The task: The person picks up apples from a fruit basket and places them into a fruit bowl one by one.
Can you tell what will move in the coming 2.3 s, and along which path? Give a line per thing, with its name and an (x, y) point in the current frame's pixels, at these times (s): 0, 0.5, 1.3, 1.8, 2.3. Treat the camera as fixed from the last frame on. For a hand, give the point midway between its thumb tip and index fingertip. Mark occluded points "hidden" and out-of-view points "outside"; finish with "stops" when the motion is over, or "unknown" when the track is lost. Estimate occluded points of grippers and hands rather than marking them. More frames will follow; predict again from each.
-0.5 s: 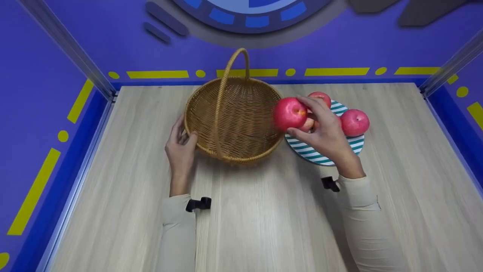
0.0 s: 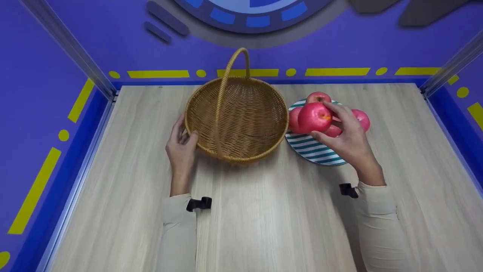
red apple: (315, 118) (323, 130) (329, 145) (331, 150) (333, 150)
right hand: (320, 123) (327, 133) (333, 148) (335, 152) (337, 151)

